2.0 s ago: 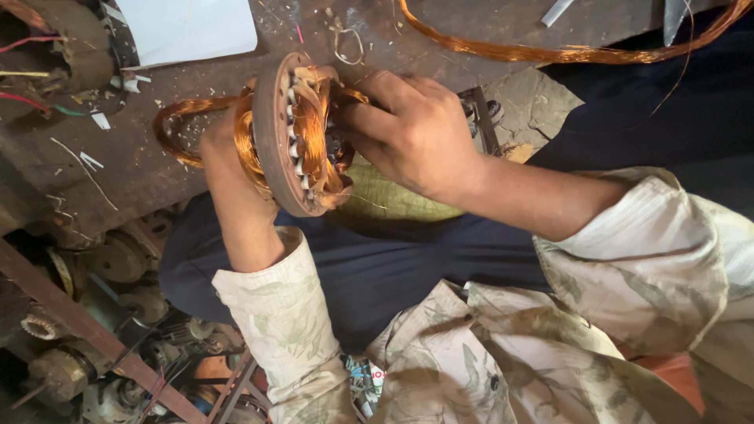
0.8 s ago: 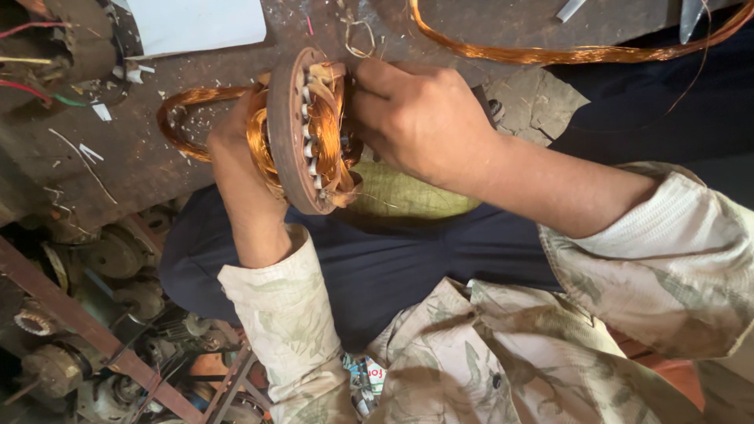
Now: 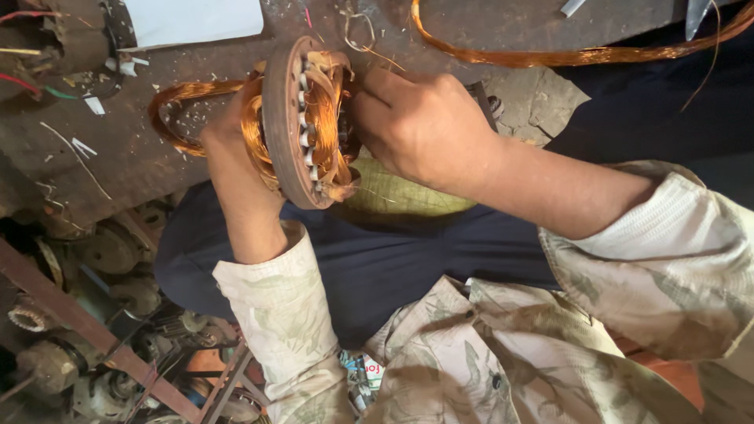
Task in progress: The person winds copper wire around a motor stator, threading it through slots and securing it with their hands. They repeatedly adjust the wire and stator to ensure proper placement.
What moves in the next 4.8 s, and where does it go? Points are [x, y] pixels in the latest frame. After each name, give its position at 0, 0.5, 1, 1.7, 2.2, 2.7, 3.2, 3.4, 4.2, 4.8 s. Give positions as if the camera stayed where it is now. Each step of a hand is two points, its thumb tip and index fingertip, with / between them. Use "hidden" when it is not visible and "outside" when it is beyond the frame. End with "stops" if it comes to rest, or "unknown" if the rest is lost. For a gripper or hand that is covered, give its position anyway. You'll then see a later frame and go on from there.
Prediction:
round motor stator with copper windings: [299, 122] [297, 123] [304, 128] [301, 128] [300, 125] [298, 124] [295, 125] [295, 126] [295, 100] [289, 88]
left hand: [304, 107]/[286, 81] [305, 109]/[282, 81] [304, 113]/[284, 85] [304, 110]/[282, 91] [301, 108]/[282, 96] [307, 111]/[282, 84] [302, 115]/[282, 89] [301, 113]/[281, 86] [296, 121]/[280, 95] [295, 123]/[266, 89]
right hand: [368, 132]/[375, 118] [362, 122]/[363, 101] [372, 134]/[377, 114] [367, 135]/[360, 102] [382, 127]/[371, 100] [384, 131]/[362, 102] [409, 127]/[352, 108] [403, 137]/[352, 117] [379, 171]/[355, 121] [339, 179]/[344, 130]

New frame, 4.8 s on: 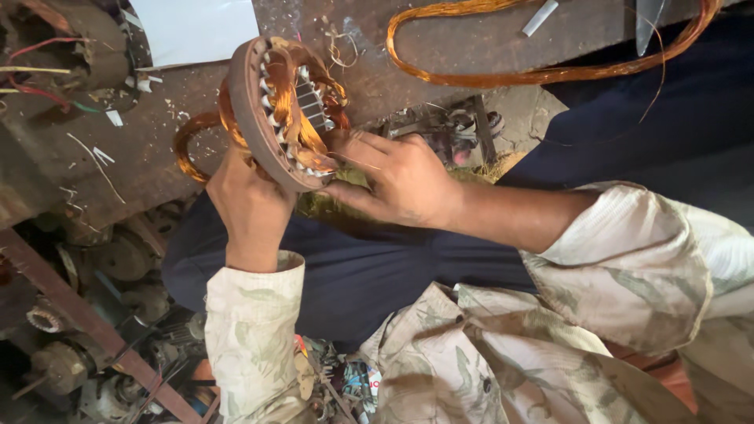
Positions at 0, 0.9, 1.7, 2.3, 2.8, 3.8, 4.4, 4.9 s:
round motor stator with copper windings: [283, 113] [294, 132] [293, 136] [290, 140] [280, 133] [295, 107] [299, 101] [311, 88]
small copper wire coil: [206, 143] [179, 179] [186, 178] [180, 179] [175, 189] [215, 176] [224, 173] [246, 176]
left hand: [289, 144]/[262, 114] [273, 116]/[248, 73] [292, 110]/[269, 65] [287, 114]/[266, 62] [271, 114]/[215, 87] [293, 157]/[290, 147] [292, 163]/[292, 166] [272, 216]/[257, 196]
right hand: [330, 194]/[334, 150] [341, 204]/[338, 158] [369, 99]/[338, 61] [383, 82]/[386, 60] [415, 56]/[408, 40] [390, 115]/[360, 85] [361, 167]/[357, 127] [356, 162]/[326, 111]

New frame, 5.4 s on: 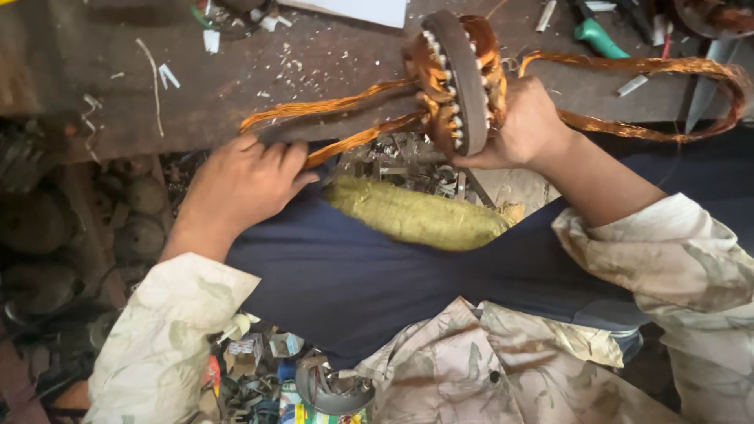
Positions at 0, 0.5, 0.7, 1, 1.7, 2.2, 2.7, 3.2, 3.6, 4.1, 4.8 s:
round motor stator with copper windings: [457, 85] [439, 79] [436, 75] [439, 76] [435, 90] [439, 89] [441, 78] [427, 79] [425, 72] [429, 65] [412, 70]
small copper wire coil: [330, 126] [343, 124] [342, 129] [386, 166] [406, 161] [404, 154] [404, 148] [401, 155] [400, 149] [404, 150] [389, 150]
left hand: [312, 181]/[294, 150] [386, 144]/[385, 111] [348, 170]/[346, 156] [380, 136]/[385, 124] [403, 108]/[411, 74] [408, 121]/[422, 64] [400, 97]/[402, 62] [404, 92]/[411, 53] [400, 85]/[410, 58] [404, 78]/[405, 36] [397, 65]/[393, 34]
right hand: [441, 146]/[435, 99] [440, 149]/[441, 93] [433, 144]/[438, 93] [436, 146]/[432, 101] [474, 107]/[446, 75] [436, 105]/[435, 98] [455, 72]/[471, 48] [468, 68]/[465, 45] [469, 65]/[466, 43] [478, 54]/[469, 34] [468, 72]/[473, 47]

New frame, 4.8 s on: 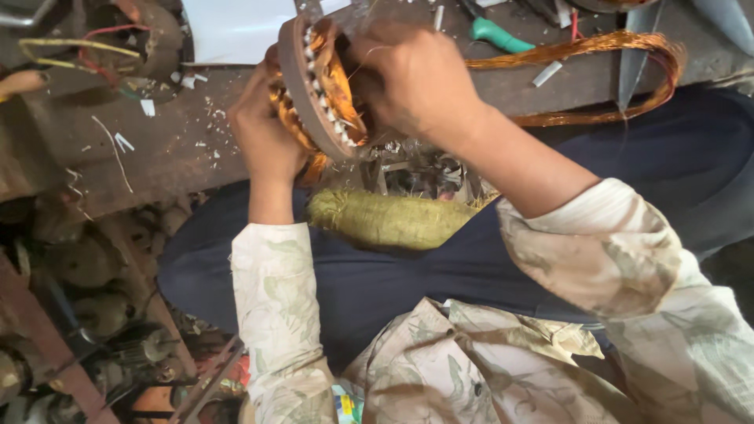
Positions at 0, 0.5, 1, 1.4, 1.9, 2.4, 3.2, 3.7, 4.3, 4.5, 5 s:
small copper wire coil: [313, 167] [331, 128] [336, 121] [340, 117] [343, 114] [336, 117] [348, 115] [343, 113] [348, 112] [349, 108] [350, 118]
left hand: [311, 85]/[298, 59] [299, 79]/[281, 50] [302, 86]/[284, 75] [291, 82]/[278, 72] [288, 71]/[281, 63] [296, 79]/[281, 64] [308, 79]/[289, 53] [297, 75]/[285, 71] [308, 56]/[276, 14] [315, 53]/[299, 14] [329, 66]/[312, 33]
right hand: [367, 83]/[362, 60] [364, 84]/[361, 64] [374, 90]/[365, 54] [373, 72]/[366, 51] [375, 78]/[362, 59] [363, 80]/[360, 47] [370, 78]/[360, 56] [365, 86]/[371, 58] [367, 78]/[375, 48] [374, 89]/[377, 57] [367, 89]/[377, 56]

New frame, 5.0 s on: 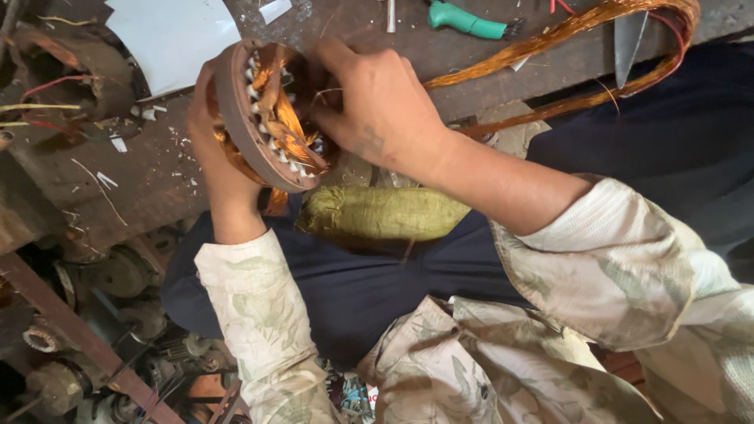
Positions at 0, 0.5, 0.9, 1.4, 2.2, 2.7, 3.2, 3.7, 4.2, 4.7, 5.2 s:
round motor stator with copper windings: [270, 117] [281, 122] [268, 107] [265, 114] [256, 110] [257, 109] [259, 107] [262, 111] [272, 109] stops
small copper wire coil: [309, 138] [320, 139] [318, 122] [309, 137] [296, 138] [297, 140] [301, 138] [303, 140] [317, 136] [327, 130] [323, 132]
left hand: [276, 88]/[251, 56] [280, 89]/[251, 66] [263, 99]/[242, 73] [231, 103]/[214, 79] [201, 110]/[218, 88] [209, 96]/[219, 69] [229, 101]/[222, 78] [237, 93]/[227, 64] [255, 73]/[233, 45] [255, 59]/[257, 36] [249, 83]/[246, 55]
right hand: [321, 104]/[324, 67] [334, 104]/[331, 63] [329, 82]/[324, 61] [316, 98]/[325, 57] [317, 94]/[314, 54] [320, 104]/[312, 60] [326, 95]/[317, 53] [323, 103]/[317, 56] [330, 99]/[322, 50] [325, 82]/[334, 57] [320, 80]/[333, 58]

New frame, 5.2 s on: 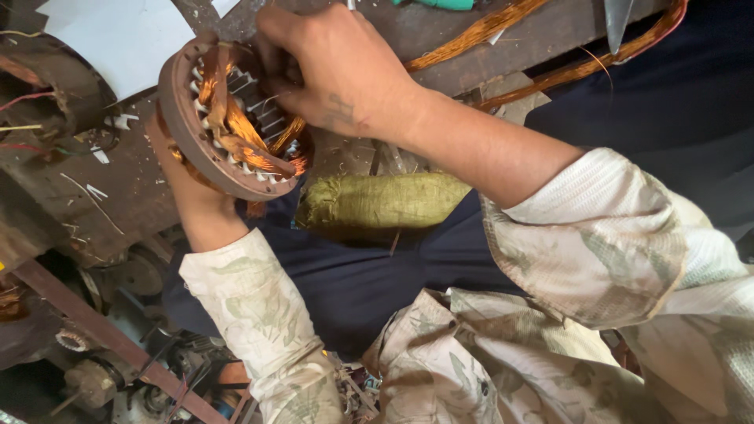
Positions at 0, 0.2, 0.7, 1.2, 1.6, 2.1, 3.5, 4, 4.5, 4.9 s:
round motor stator with copper windings: [233, 119] [230, 122] [234, 117] [235, 118] [235, 121] [237, 132] [246, 130] [246, 126] [249, 139] [247, 131]
small copper wire coil: [287, 134] [287, 137] [289, 132] [288, 138] [291, 115] [283, 121] [285, 73] [290, 84] [289, 84] [285, 77]
left hand: [204, 93]/[199, 65] [208, 73]/[204, 43] [208, 93]/[200, 61] [205, 87]/[202, 55] [207, 77]/[191, 47] [189, 118]/[152, 116] [269, 158]/[246, 132] [259, 147]/[245, 133] [268, 149]/[241, 131] [263, 152]/[236, 119]
right hand: [273, 82]/[280, 58] [266, 91]/[279, 65] [281, 84]/[278, 52] [287, 87]/[284, 60] [306, 76]/[316, 52] [317, 129]/[282, 104] [329, 107]/[298, 91] [302, 134]/[293, 114] [314, 136]/[311, 111] [322, 125]/[309, 103]

